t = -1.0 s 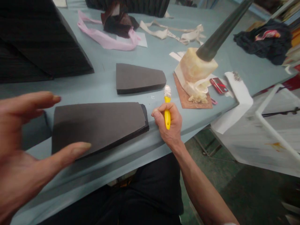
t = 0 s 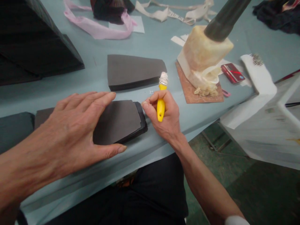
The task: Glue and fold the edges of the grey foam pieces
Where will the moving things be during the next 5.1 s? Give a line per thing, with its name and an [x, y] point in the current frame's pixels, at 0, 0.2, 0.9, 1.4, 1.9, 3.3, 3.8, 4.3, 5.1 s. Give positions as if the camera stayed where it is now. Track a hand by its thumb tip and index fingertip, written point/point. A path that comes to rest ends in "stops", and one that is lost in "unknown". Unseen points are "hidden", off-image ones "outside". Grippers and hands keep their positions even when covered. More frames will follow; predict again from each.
yellow-handled glue brush: [162, 98] [159, 97] [157, 96] [154, 96] stops
left hand: [120, 141]/[113, 95] [120, 139]/[113, 96] [121, 139]/[115, 99] [122, 138]/[115, 100] [121, 142]/[116, 101] unknown
right hand: [141, 104]/[150, 104] [138, 103]/[149, 102] [136, 100]/[147, 99] [135, 102]/[144, 98] [135, 102]/[143, 97] [129, 101]/[142, 97] [132, 100]/[142, 97] [127, 101]/[141, 97] [131, 100]/[141, 97]

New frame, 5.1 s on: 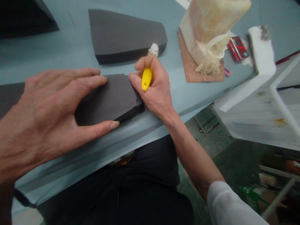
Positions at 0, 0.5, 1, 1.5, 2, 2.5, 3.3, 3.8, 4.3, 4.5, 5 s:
yellow-handled glue brush: [149, 69] [149, 69] [148, 69] [154, 66] [123, 35] [105, 64] [97, 71] [97, 72] [101, 73] [98, 70] [164, 66]
left hand: [114, 119]/[106, 80] [115, 127]/[107, 79] [113, 124]/[108, 84] [115, 118]/[113, 87] [119, 121]/[116, 88] [122, 127]/[106, 82] [56, 107]/[72, 82] [71, 110]/[72, 83] [92, 112]/[88, 81] [90, 113]/[86, 80] [89, 114]/[85, 83]
right hand: [122, 73]/[135, 70] [124, 73]/[134, 71] [126, 75]/[134, 71] [133, 74]/[141, 76] [77, 32]/[106, 48] [82, 76]/[94, 76] [83, 90]/[90, 89] [86, 91]/[91, 90] [87, 86]/[87, 88] [84, 85]/[83, 84] [150, 77]/[149, 70]

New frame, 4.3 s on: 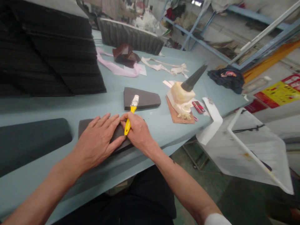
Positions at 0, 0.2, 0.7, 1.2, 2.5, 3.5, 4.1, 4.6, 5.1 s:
yellow-handled glue brush: [131, 116] [131, 114] [162, 113] [153, 117] [158, 115] [169, 120] [170, 119] [83, 122] [27, 146]
dark grey tapered leather piece: [29, 142] [29, 142] [29, 142] [29, 142] [29, 142] [29, 142] [15, 150] [8, 155] [6, 170]
left hand: [123, 135]/[121, 118] [123, 136]/[120, 118] [122, 136]/[119, 119] [124, 136]/[120, 119] [123, 135]/[120, 119] [85, 131]/[79, 112] [49, 138]/[49, 139] outside/[10, 151] [7, 177]/[18, 171]
right hand: [122, 121]/[121, 122] [122, 121]/[121, 120] [153, 118]/[153, 114] [147, 124]/[145, 120] [149, 124]/[149, 120] [156, 125]/[160, 125] [158, 122]/[161, 121] [63, 141]/[66, 136] outside/[3, 162]

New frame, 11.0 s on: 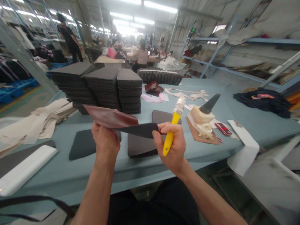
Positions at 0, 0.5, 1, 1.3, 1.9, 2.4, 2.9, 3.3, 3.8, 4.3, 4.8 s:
yellow-handled glue brush: [173, 126] [181, 128] [181, 131] [181, 130] [180, 132] [179, 133] [180, 134] [183, 134] [181, 134] [175, 131] [173, 132]
dark grey tapered leather piece: [121, 123] [147, 131] [150, 137] [149, 135] [148, 140] [148, 140] [148, 141] [148, 141] [145, 141] stops
left hand: [111, 111]/[109, 113] [135, 128]/[130, 130] [140, 134]/[136, 133] [137, 136]/[132, 136] [137, 138]/[130, 143] [135, 140]/[127, 147] [136, 140]/[127, 146] [133, 139]/[126, 139] [137, 157]/[127, 133] stops
right hand: [155, 133]/[161, 134] [170, 130]/[175, 131] [172, 133]/[176, 133] [171, 132]/[176, 133] [170, 134]/[175, 135] [170, 136]/[175, 136] [169, 137]/[174, 137] [171, 137]/[176, 136] [177, 132]/[178, 134] [169, 129]/[171, 130] [168, 130]/[168, 131]

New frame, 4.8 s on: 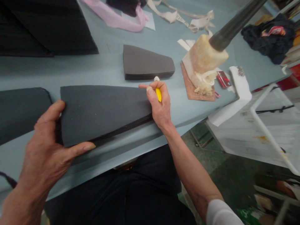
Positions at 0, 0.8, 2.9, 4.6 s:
yellow-handled glue brush: [158, 90] [162, 85] [157, 87] [182, 91]
left hand: [96, 143]/[60, 101] [119, 157]/[123, 146] unknown
right hand: [148, 87]/[150, 88] [149, 88]/[151, 84] [147, 89]/[151, 90] [173, 91]/[170, 93]

